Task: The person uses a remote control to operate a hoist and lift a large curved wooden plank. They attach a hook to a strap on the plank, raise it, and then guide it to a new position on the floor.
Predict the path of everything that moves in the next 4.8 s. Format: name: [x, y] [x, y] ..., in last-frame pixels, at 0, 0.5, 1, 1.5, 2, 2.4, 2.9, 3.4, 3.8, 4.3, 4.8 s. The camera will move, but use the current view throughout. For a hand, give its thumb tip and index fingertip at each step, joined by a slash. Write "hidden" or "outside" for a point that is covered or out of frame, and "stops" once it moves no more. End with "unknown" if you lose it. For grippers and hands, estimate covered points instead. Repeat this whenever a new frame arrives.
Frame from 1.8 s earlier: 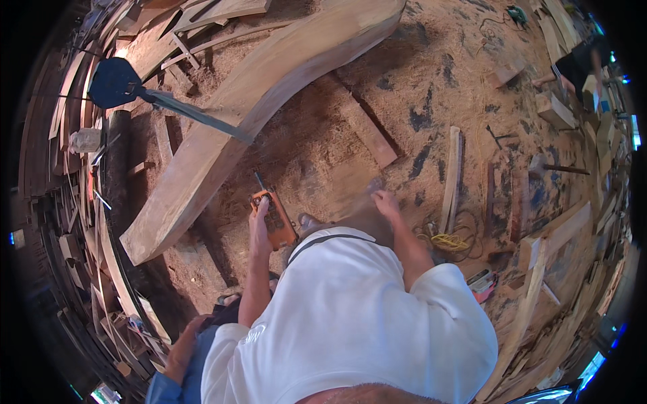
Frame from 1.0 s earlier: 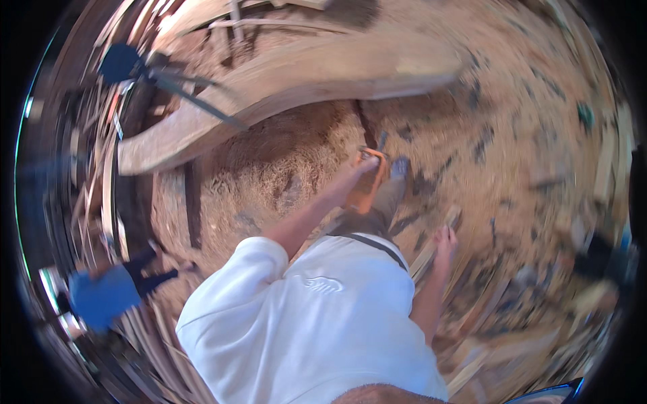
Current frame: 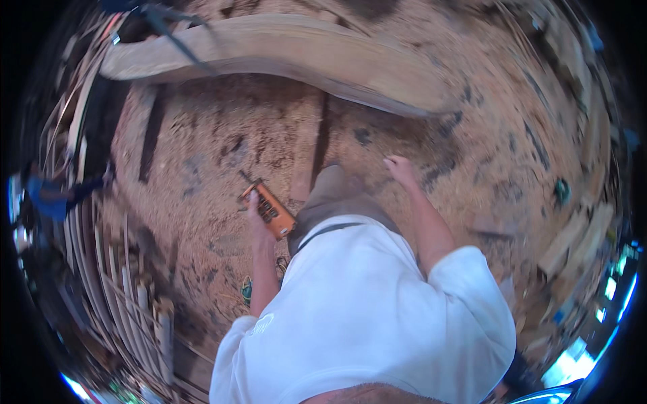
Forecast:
orange remote control: [271, 209] [274, 216] [235, 210] [143, 205] [103, 171] [81, 148] [76, 159] [70, 130] [72, 114] [85, 94] [88, 91]
large curved wooden plank: [273, 45] [273, 45] [273, 45] [273, 45] [273, 45] [273, 45] [273, 45] [273, 45] [137, 84] [131, 71] [135, 70]
left hand: [257, 189]/[266, 191] [257, 194]/[264, 194] [219, 202]/[229, 197] [133, 201]/[139, 197] [97, 169]/[103, 166] [76, 146]/[82, 144] [72, 157]/[76, 156] [69, 125]/[72, 125] [72, 105]/[76, 107] [87, 88]/[90, 89] [91, 86]/[93, 87]
right hand: [387, 161]/[388, 162] [385, 190]/[385, 190] [328, 143]/[331, 144] [212, 124]/[217, 121] [155, 108]/[161, 106] [112, 120]/[117, 118] [107, 111]/[111, 110] [102, 108]/[106, 107] [106, 98]/[113, 96] [109, 86]/[114, 82] [111, 83]/[115, 75]

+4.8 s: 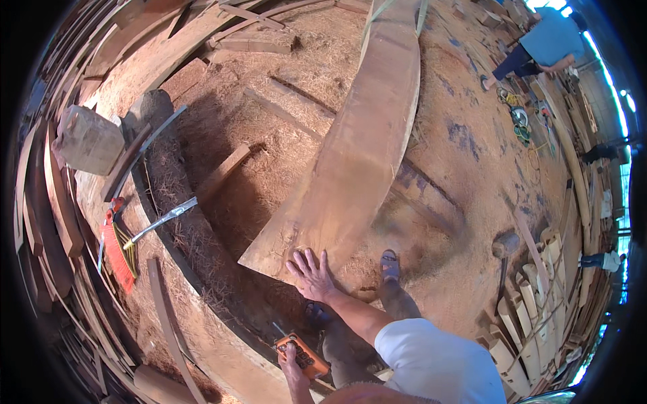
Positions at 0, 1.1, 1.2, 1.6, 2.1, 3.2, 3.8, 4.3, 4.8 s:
orange remote control: [302, 357] [299, 339] [304, 340] [313, 329] [328, 316] [339, 325] [338, 326] [343, 324] [336, 322]
large curved wooden plank: [376, 116] [401, 96] [409, 97] [418, 100] [427, 90] [413, 136] [409, 139] [413, 142] [412, 130]
left hand: [290, 345]/[291, 342] [289, 326]/[291, 322] [292, 323]/[294, 319] [304, 313]/[305, 308] [327, 311]/[321, 291] [344, 341]/[319, 291] [344, 339]/[321, 292] [343, 348]/[321, 288] [349, 340]/[319, 289]
right hand: [298, 288]/[290, 263] [332, 298]/[323, 271] [336, 298]/[327, 272] [353, 303]/[343, 277] [361, 307]/[352, 280] [355, 309]/[344, 280] [348, 305]/[338, 276] [347, 299]/[337, 272] [344, 300]/[336, 274]

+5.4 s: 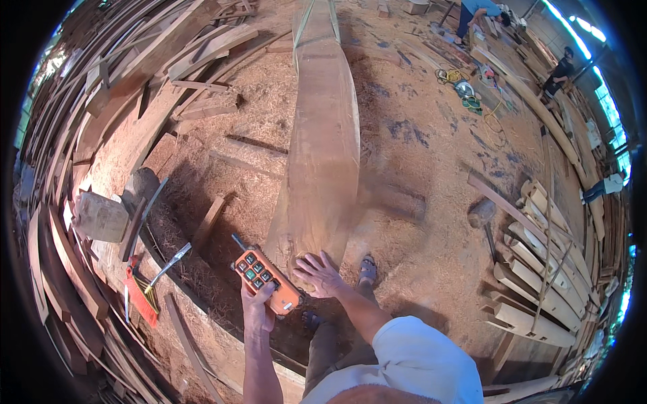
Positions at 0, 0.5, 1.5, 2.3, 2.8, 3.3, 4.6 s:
orange remote control: [267, 280] [271, 276] [278, 285] [317, 260] [345, 219] [358, 178] [366, 135]
large curved wooden plank: [326, 116] [328, 164] [336, 105] [356, 87] [364, 77] [376, 64] [390, 42]
left hand: [274, 285]/[259, 263] [276, 284]/[262, 259] [279, 282]/[276, 272] [317, 255]/[309, 244] [342, 213]/[336, 208] [358, 173]/[350, 168] [370, 130]/[366, 129]
right hand: [311, 293]/[295, 269] [318, 291]/[302, 268] [321, 291]/[306, 267] [335, 257]/[320, 230] [355, 229]/[338, 204] [374, 205]/[359, 181] [409, 163]/[392, 138]

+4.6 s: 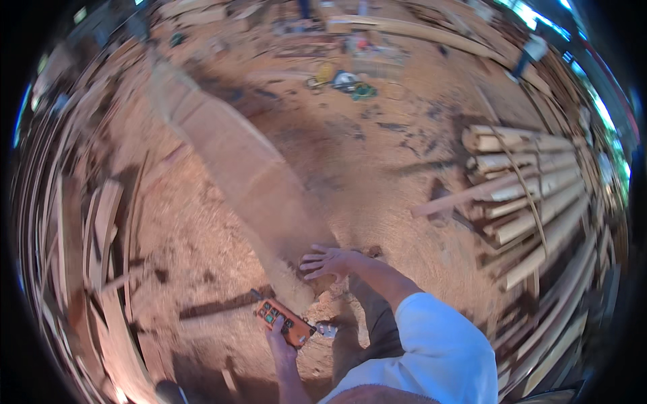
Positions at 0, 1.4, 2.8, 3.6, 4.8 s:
orange remote control: [284, 322] [308, 216] [283, 138] [280, 125] [275, 108]
large curved wooden plank: [227, 146] [245, 102] [248, 72] [253, 65] [264, 71]
left hand: [284, 317]/[278, 309] [307, 212]/[299, 210] [282, 134]/[278, 135] [278, 121]/[272, 123] [276, 107]/[264, 110]
right hand: [341, 284]/[308, 277] [337, 226]/[309, 214] [329, 167]/[305, 157] [329, 159]/[304, 149] [321, 145]/[300, 135]

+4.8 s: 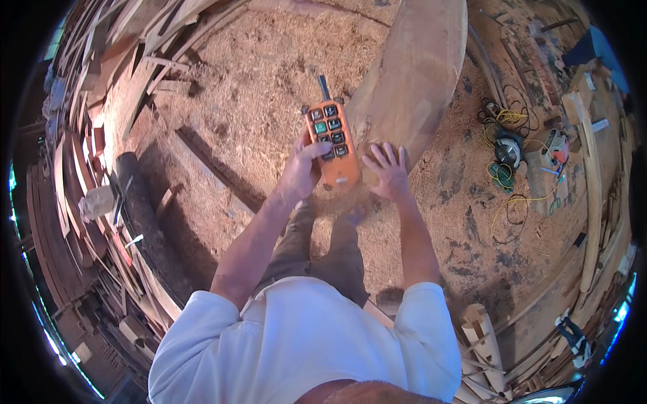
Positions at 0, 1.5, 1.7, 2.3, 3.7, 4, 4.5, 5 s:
orange remote control: [333, 143] [306, 125] [312, 114] [329, 118] [306, 127] [295, 125] stops
large curved wooden plank: [425, 45] [434, 7] [434, 1] [435, 11] outside outside outside outside
left hand: [327, 149]/[327, 123] [298, 127]/[300, 110] [308, 122]/[306, 101] [327, 124]/[325, 106] [304, 132]/[303, 117] [292, 133]/[292, 116] [290, 132]/[290, 114] [286, 132]/[285, 115]
right hand: [370, 187]/[364, 158] [373, 162]/[368, 132] [369, 162]/[364, 134] [369, 166]/[364, 139] [352, 152]/[345, 123] [341, 145]/[334, 116] [332, 135]/[322, 108] [328, 131]/[318, 104]

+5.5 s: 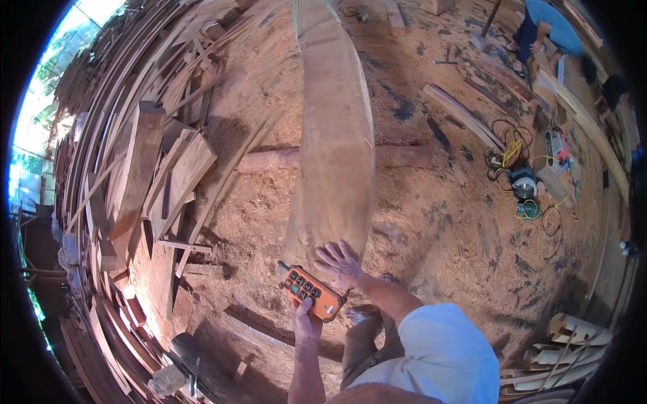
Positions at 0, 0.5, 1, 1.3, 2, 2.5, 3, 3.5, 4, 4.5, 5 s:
orange remote control: [312, 293] [316, 293] [304, 288] [303, 278] [273, 257] [270, 252] [269, 252] [278, 253] [294, 283] [288, 277] [291, 267]
large curved wooden plank: [337, 106] [339, 129] [334, 116] [328, 109] [306, 116] [298, 101] [300, 101] [302, 111] [302, 139] [304, 111] [314, 104]
left hand: [310, 301]/[304, 285] [315, 299]/[310, 285] [303, 292]/[295, 276] [300, 284]/[293, 268] [268, 257]/[264, 245] [263, 251]/[260, 242] [263, 252]/[262, 242] [270, 250]/[269, 240] [287, 281]/[286, 271] [280, 277]/[281, 265] [279, 262]/[280, 253]
right hand: [333, 283]/[316, 263] [338, 276]/[322, 255] [333, 269]/[317, 248] [329, 270]/[314, 248] [320, 252]/[302, 231] [320, 246]/[303, 226] [316, 241]/[300, 222] [306, 232]/[300, 218] [299, 232]/[298, 222] [294, 229]/[293, 215] [290, 212]/[290, 202]

